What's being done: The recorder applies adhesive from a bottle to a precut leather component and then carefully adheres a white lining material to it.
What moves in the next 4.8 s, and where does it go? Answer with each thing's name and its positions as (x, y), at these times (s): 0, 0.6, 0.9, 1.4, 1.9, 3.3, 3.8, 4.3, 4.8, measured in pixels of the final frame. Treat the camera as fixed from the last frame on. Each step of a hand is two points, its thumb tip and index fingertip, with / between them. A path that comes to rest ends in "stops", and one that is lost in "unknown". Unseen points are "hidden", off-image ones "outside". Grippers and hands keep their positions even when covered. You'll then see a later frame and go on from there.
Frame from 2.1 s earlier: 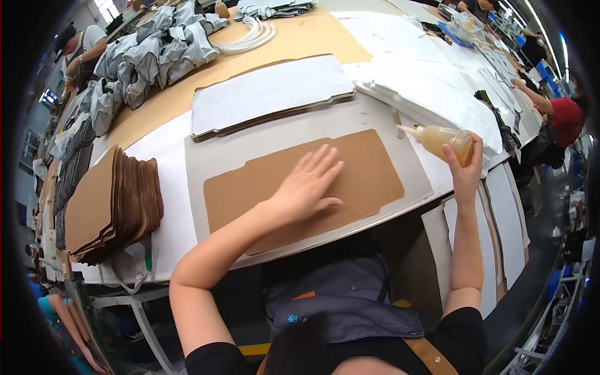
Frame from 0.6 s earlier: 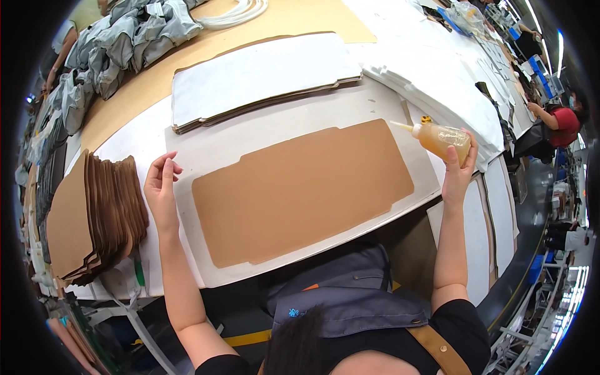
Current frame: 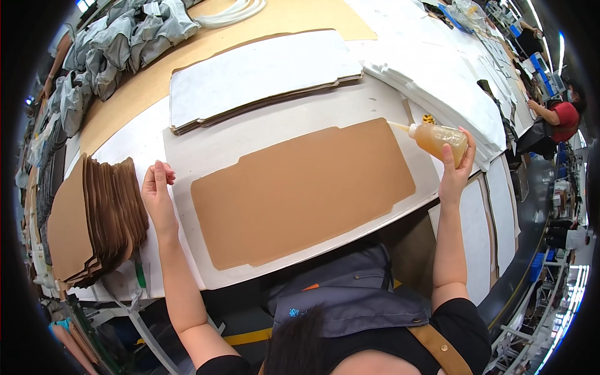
squeeze bottle of amber glue: (438, 142) (438, 143) (436, 144) (435, 145) (429, 148) (325, 171) (267, 189) (218, 199) (225, 154)
left hand: (158, 163)/(169, 177) (160, 163)/(171, 175) (160, 163)/(171, 175) (160, 164)/(171, 175) (160, 163)/(171, 175) (158, 165)/(171, 175) (147, 167)/(164, 175) (142, 167)/(161, 173) (142, 166)/(159, 173)
right hand: (446, 144)/(460, 130) (447, 144)/(459, 132) (446, 145)/(459, 132) (441, 148)/(458, 134) (432, 153)/(453, 135) (325, 186)/(352, 149) (267, 205)/(282, 163) (223, 213)/(218, 171) (229, 155)/(238, 112)

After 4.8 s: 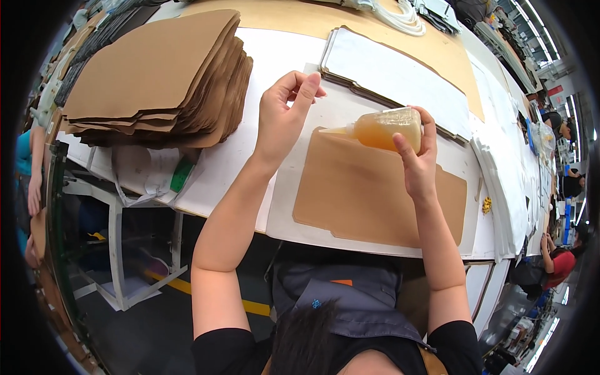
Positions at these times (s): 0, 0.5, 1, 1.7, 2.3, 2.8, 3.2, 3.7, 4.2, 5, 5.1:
squeeze bottle of amber glue: (382, 129) (401, 172) (385, 174) (379, 141) (376, 130) (368, 171) (407, 181) (500, 186) (498, 189) (496, 217) (496, 221)
left hand: (317, 76)/(319, 95) (322, 80)/(322, 99) (322, 81)/(322, 100) (321, 79)/(321, 97) (318, 78)/(319, 97) (318, 78)/(320, 96) (317, 77)/(320, 94) (299, 79)/(300, 95) (285, 78)/(285, 95) stops
right hand: (395, 134)/(411, 109) (400, 183)/(430, 169) (374, 187)/(414, 170) (386, 153)/(410, 124) (386, 140)/(401, 102) (378, 184)/(389, 134) (434, 188)/(414, 156) (519, 192)/(512, 177) (513, 190)/(514, 178) (510, 218)/(509, 201) (509, 222)/(509, 206)

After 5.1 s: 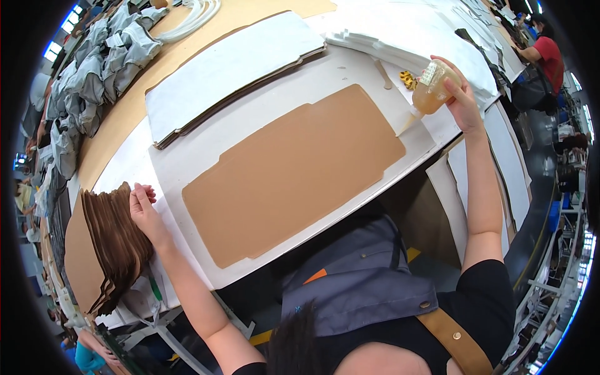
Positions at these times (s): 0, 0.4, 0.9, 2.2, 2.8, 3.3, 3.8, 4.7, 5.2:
squeeze bottle of amber glue: (432, 90) (464, 137) (455, 173) (396, 223) (326, 252) (293, 257) (257, 269) (443, 108) (439, 104)
right hand: (446, 79)/(433, 60) (487, 133)/(475, 117) (466, 176)/(483, 164) (402, 245)/(437, 200) (334, 280)/(360, 229) (307, 286)/(320, 235) (272, 295)/(268, 242) (468, 109)/(455, 104) (457, 100)/(461, 97)

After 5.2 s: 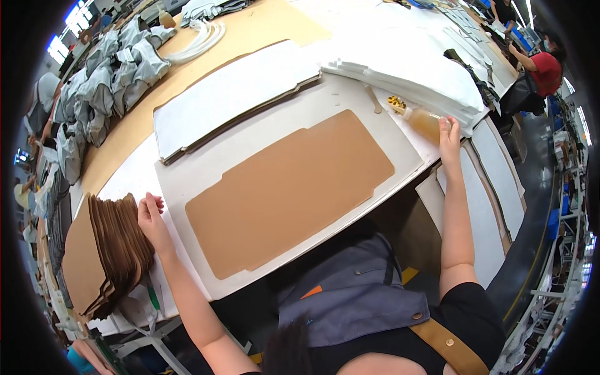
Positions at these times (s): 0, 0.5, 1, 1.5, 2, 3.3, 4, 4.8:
white lining sheet: (412, 70) (412, 70) (398, 62) (422, 60) (435, 63) (428, 72) stops
left hand: (147, 194)/(159, 203) (145, 196)/(157, 205) (200, 113)/(206, 128) (369, 64)/(361, 71) (405, 50)/(410, 47) (333, 51)/(344, 49) (335, 48)/(340, 48) (334, 43)/(341, 42)
right hand: (443, 119)/(447, 116) (441, 63)/(442, 61) (438, 63)/(443, 64) (444, 69)/(447, 66) (444, 76)/(451, 71) (477, 103)/(477, 100) stops

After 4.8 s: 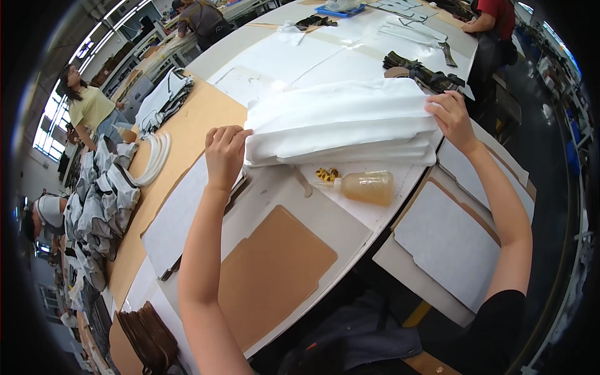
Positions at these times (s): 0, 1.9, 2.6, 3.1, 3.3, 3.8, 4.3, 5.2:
white lining sheet: (339, 128) (343, 210) (248, 302) (258, 312) (261, 310) (262, 307) stops
left hand: (243, 137)/(249, 133) (233, 163)/(225, 163) (184, 330)/(185, 322) (203, 339)/(202, 335) (208, 337)/(207, 336) (212, 334)/(210, 335) stops
right hand: (436, 112)/(432, 108) (459, 244)/(464, 247) (326, 228)/(323, 217) (323, 242)/(318, 233) (322, 241)/(319, 233) (319, 240)/(318, 232) (320, 238)/(320, 231) (318, 241)/(328, 230)

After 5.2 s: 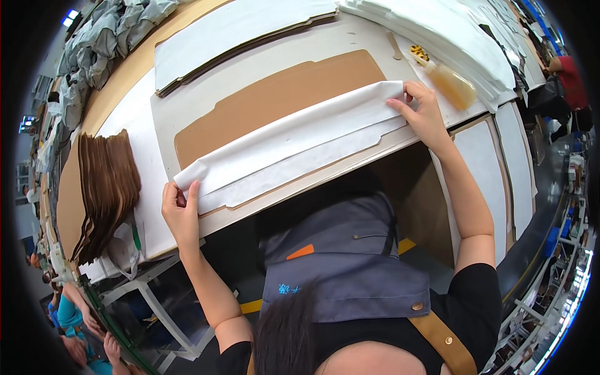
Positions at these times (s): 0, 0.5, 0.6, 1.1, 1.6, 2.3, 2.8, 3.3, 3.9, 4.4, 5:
white lining sheet: (295, 146) (292, 148) (293, 150) (291, 151) (287, 151) (289, 148) (286, 150) (285, 148) (281, 134) stops
left hand: (195, 182)/(187, 188) (198, 183)/(186, 188) (198, 184)/(188, 187) (198, 184)/(188, 189) (193, 182)/(172, 168) (263, 217)/(229, 176) (221, 193)/(190, 164) (213, 171)/(204, 158) (192, 140)/(186, 138) (195, 139)/(189, 137) (240, 148)/(232, 113)
right hand: (390, 102)/(403, 99) (393, 102)/(404, 94) (394, 102)/(400, 94) (393, 101)/(398, 95) (395, 100)/(401, 79) (361, 177)/(369, 115) (375, 129)/(370, 114) (364, 80)/(362, 78) (346, 69)/(347, 65) (346, 70)/(348, 67) (353, 68)/(348, 53)

